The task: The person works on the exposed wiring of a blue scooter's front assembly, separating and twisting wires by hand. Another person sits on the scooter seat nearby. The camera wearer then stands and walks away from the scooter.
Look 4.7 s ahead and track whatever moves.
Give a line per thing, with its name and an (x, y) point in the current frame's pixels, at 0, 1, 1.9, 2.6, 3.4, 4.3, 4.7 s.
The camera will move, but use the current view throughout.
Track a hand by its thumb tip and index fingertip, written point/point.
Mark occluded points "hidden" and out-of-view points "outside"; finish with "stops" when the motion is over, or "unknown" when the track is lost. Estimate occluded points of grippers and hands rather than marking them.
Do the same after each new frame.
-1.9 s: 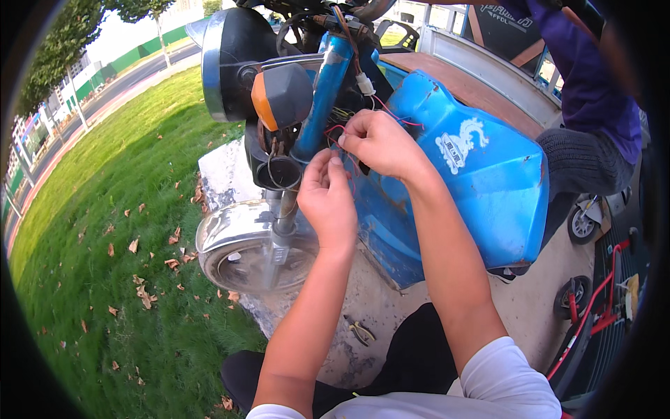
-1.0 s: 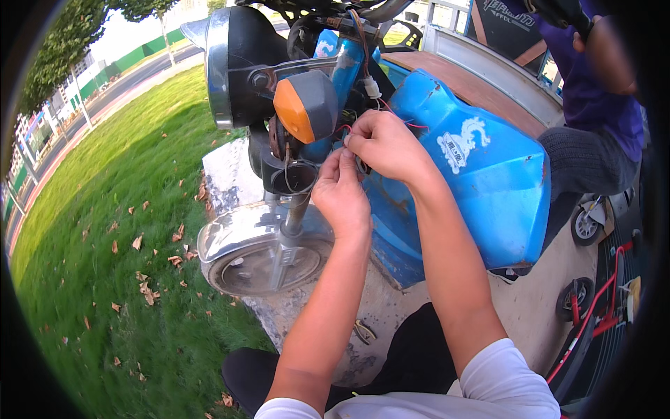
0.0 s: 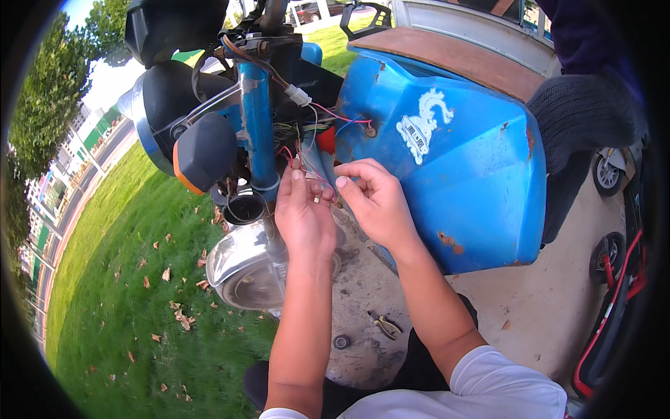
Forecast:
bundle of thin multicolored wires: (299, 157) (296, 141) (296, 141) (296, 141) (296, 141) (276, 146) (282, 127)
left hand: (293, 170)/(298, 158) (229, 286)/(212, 277) (224, 278)/(213, 264) (234, 284)/(216, 285) (233, 279)/(215, 277) (233, 278)/(227, 264) (221, 277)/(216, 269)
right hand: (339, 180)/(337, 174) (383, 189)/(383, 168) (344, 187)/(340, 177) (309, 162)/(305, 160) (310, 158)/(311, 149) (257, 98)/(262, 100) (275, 79)/(278, 83)

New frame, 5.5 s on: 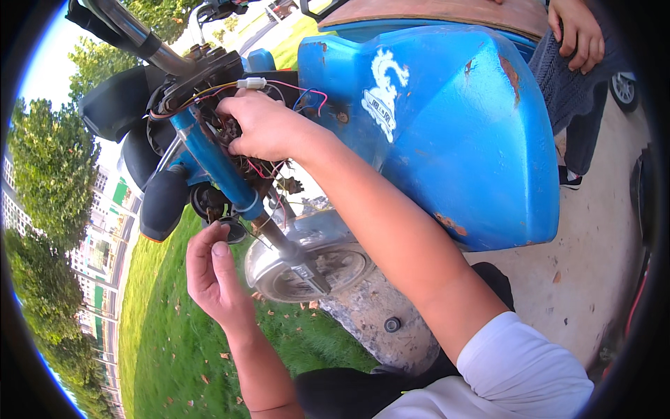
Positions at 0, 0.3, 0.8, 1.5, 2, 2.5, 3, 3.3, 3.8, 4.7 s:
bundle of thin multicolored wires: (254, 166) (258, 168) (252, 162) (250, 138) (253, 146) (251, 141) (251, 146) (254, 151) (256, 153) (266, 157)
left hand: (217, 245)/(214, 227) (236, 195)/(236, 184) (261, 168)/(241, 149) (274, 164)/(255, 141) (263, 165)/(249, 150) (247, 146)/(261, 147) (243, 159)/(254, 158) (251, 163)/(259, 158) (243, 162)/(254, 155) (270, 166)/(274, 160)
right hand: (230, 148)/(225, 123) (230, 142)/(225, 127) (228, 110)/(222, 96) (247, 104)/(239, 87) (245, 109)/(242, 93) (242, 115)/(244, 100) (244, 116)/(246, 101) (244, 113)/(244, 96) (243, 130)/(247, 115) (246, 133)/(256, 134)

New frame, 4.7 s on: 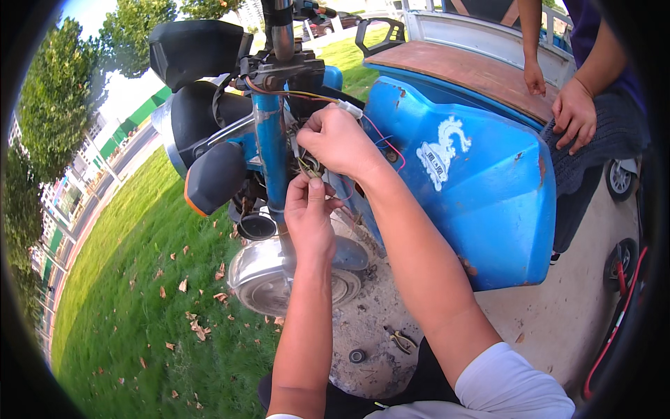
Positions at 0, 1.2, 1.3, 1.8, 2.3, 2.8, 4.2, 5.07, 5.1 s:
bundle of thin multicolored wires: (310, 168) (314, 173) (315, 171) (318, 171) (324, 168) (329, 171) stops
left hand: (315, 178)/(317, 174) (321, 187)/(322, 180) (323, 188)/(324, 181) (324, 188)/(324, 182) (312, 165)/(316, 158) (314, 171)/(319, 165) (327, 186)/(325, 183) (320, 185)/(320, 177) (321, 185)/(321, 176)
right hand: (301, 139)/(306, 143) (326, 175)/(328, 169) (328, 176)/(330, 170) (328, 179)/(332, 180) (332, 185)/(335, 182) (338, 175)/(337, 171) (347, 170)/(349, 169) (340, 173)/(337, 174) (340, 173)/(337, 174)

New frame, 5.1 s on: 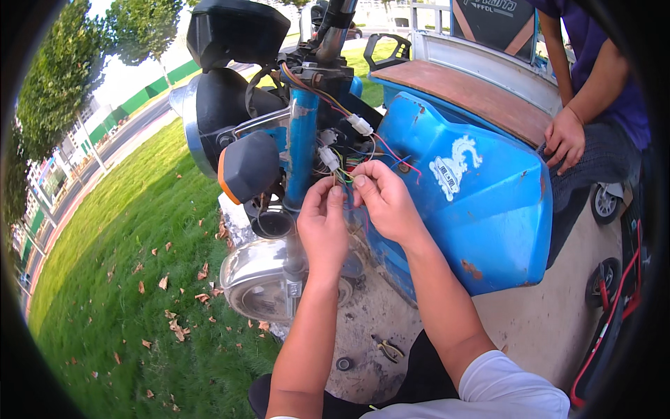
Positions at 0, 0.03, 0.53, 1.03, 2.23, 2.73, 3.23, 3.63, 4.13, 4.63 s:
bundle of thin multicolored wires: (343, 175) (343, 175) (339, 168) (334, 163) (334, 169) (334, 172) (336, 168) stops
left hand: (335, 187)/(334, 180) (336, 187)/(334, 179) (342, 184)/(341, 175) (325, 176)/(316, 154) (331, 182)/(331, 174) (327, 186)/(329, 181) (323, 188)/(323, 182) (339, 272)/(331, 264) (318, 317)/(314, 307) (327, 322)/(325, 310)
right hand: (356, 178)/(351, 179) (356, 178)/(351, 178) (326, 161)/(335, 156) (336, 149)/(335, 150) (341, 174)/(335, 164) (345, 174)/(344, 171) (348, 163)/(345, 158) (348, 154)/(345, 151) (350, 158)/(346, 146) (344, 162)/(343, 158)

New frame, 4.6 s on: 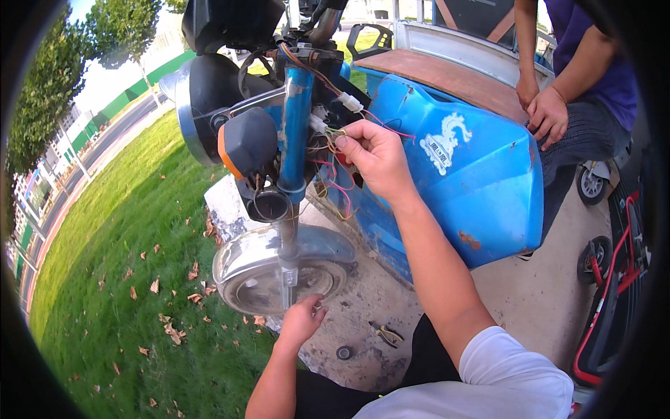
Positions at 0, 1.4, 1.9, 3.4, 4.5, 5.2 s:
left hand: (326, 310)/(321, 298) (331, 317)/(322, 318) (325, 310)/(318, 307) (303, 384)/(303, 371) (294, 373)/(286, 368) (339, 330)/(331, 329)
right hand: (337, 142)/(335, 139) (348, 230)/(346, 220) (340, 208)/(341, 183) (443, 329)/(444, 315) (413, 328)/(418, 318) (349, 123)/(360, 108)

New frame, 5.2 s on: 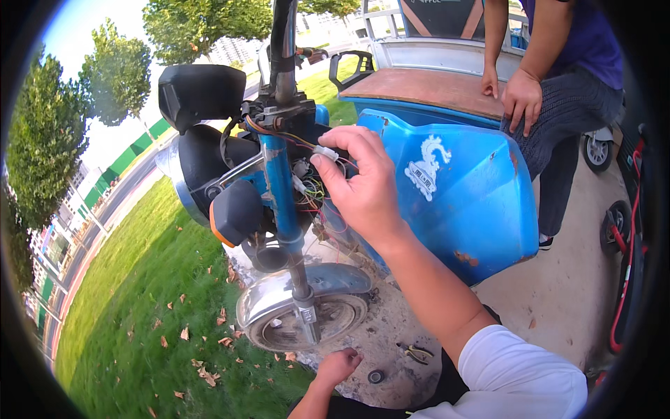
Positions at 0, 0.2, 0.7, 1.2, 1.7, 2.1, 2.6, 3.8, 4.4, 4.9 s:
cable with white plug and pink leads: (326, 153) (308, 142) (365, 141) (356, 150) (337, 161) stops
right hand: (325, 174)/(332, 158) (299, 146)/(303, 138) (358, 99)/(353, 111) (341, 150)/(348, 137) (336, 229)/(341, 220) (330, 214)/(334, 208) (325, 223)/(327, 216) (341, 230)/(344, 220) (340, 224)/(344, 212) (325, 166)/(329, 163)

